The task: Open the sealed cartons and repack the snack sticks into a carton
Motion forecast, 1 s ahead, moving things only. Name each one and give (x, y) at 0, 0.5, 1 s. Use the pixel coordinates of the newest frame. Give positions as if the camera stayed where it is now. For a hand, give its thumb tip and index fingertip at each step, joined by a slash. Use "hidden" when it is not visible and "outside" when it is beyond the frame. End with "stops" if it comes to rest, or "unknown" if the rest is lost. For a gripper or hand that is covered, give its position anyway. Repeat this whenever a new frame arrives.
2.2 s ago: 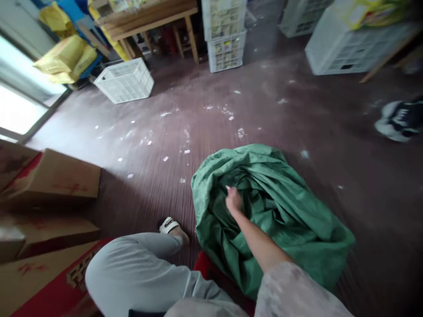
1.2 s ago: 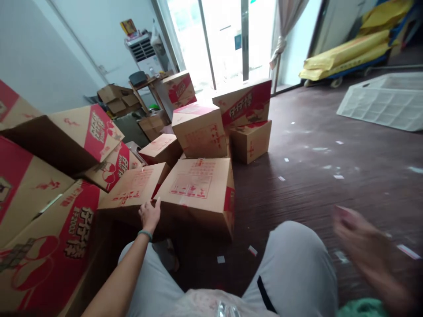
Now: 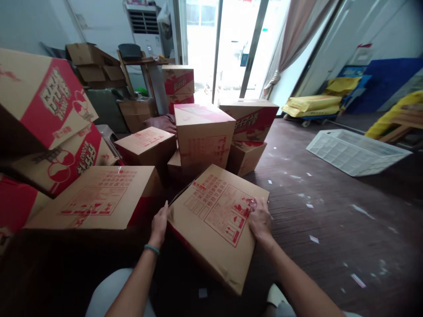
brown cardboard carton with red print: (217, 222) (231, 244) (257, 252)
pair of pink snack stick packets: (252, 205) (271, 213) (305, 239)
left hand: (165, 206)/(168, 205) (177, 240)/(178, 239) (248, 280)/(224, 240)
right hand: (253, 205)/(253, 198) (271, 213)/(268, 205) (308, 239)/(302, 233)

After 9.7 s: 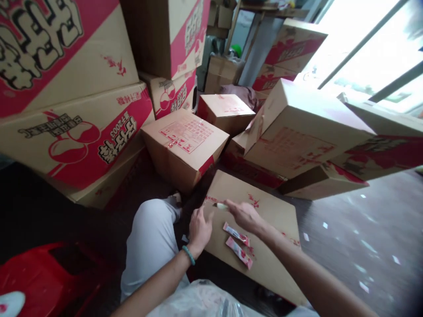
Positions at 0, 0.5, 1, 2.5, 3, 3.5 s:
small pale green utility knife: (221, 206) (203, 199) hidden (316, 248) (308, 243) (316, 266)
left hand: (213, 216)/(208, 210) (206, 215)/(201, 213) (204, 215)/(202, 213) (211, 205)/(204, 209) (214, 203)/(205, 205) (212, 201)/(205, 206)
right hand: (230, 211)/(226, 212) (205, 193)/(208, 195) unknown

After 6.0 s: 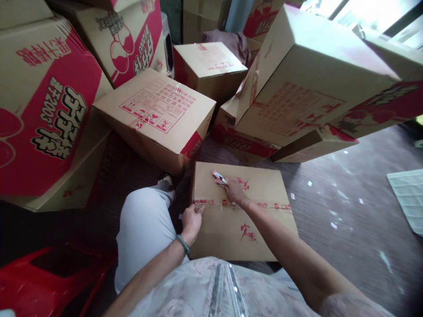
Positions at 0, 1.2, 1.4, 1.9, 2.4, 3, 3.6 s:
brown cardboard carton with red print: (239, 211) (235, 215) (235, 215) (235, 221) (239, 228) (237, 219) (235, 222)
pair of pink snack stick packets: (220, 180) (221, 184) (221, 184) (221, 184) (226, 182) (239, 203) (230, 205)
small pale green utility knife: (200, 209) (203, 206) (212, 207) (244, 208) (273, 258) (259, 224) (252, 218)
left hand: (203, 208)/(201, 208) (201, 215)/(201, 217) (202, 219)/(201, 224) (213, 245)/(211, 243) (236, 212)/(226, 182) (244, 206)/(245, 204) (227, 204)/(231, 201)
right hand: (222, 184)/(222, 185) (219, 208)/(214, 207) (228, 212)/(223, 212) (240, 210)/(244, 215) (273, 264)/(275, 268) (274, 234)/(260, 228) (256, 228)/(255, 231)

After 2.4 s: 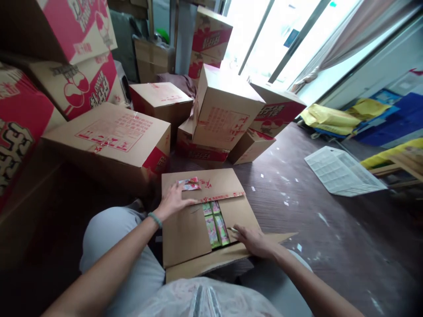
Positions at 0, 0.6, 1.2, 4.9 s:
brown cardboard carton with red print: (208, 220) (206, 214) (206, 218) (217, 206)
pair of pink snack stick packets: (190, 184) (206, 201) (200, 205) (186, 232)
small pale green utility knife: (233, 231) (222, 211) (218, 209) hidden
left hand: (197, 201)/(187, 182) (208, 200)/(209, 199) (195, 202)/(199, 200) (183, 235)/(185, 234)
right hand: (233, 235)/(237, 239) (233, 214)/(224, 214) (222, 216)/(223, 220) unknown

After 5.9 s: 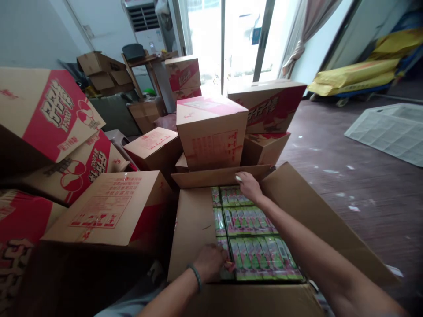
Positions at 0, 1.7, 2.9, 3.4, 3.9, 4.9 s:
brown cardboard carton with red print: (238, 236) (237, 257) (261, 280) (257, 254) (248, 240) (248, 237)
pair of pink snack stick packets: (229, 265) (164, 242) (145, 261) (161, 263) (188, 241) (207, 201)
small pale green utility knife: (239, 179) (342, 217) (286, 256) (259, 172) (251, 164) (250, 181)
left hand: (225, 269)/(227, 262) (167, 252)/(166, 255) (157, 258)/(152, 271) (165, 258)/(162, 268) (191, 238)/(186, 234) (212, 198)/(203, 208)
right hand: (240, 181)/(236, 177) (326, 219)/(338, 228) (296, 256)/(289, 257) (267, 176)/(259, 165) (254, 166)/(253, 156) (251, 179)/(249, 174)

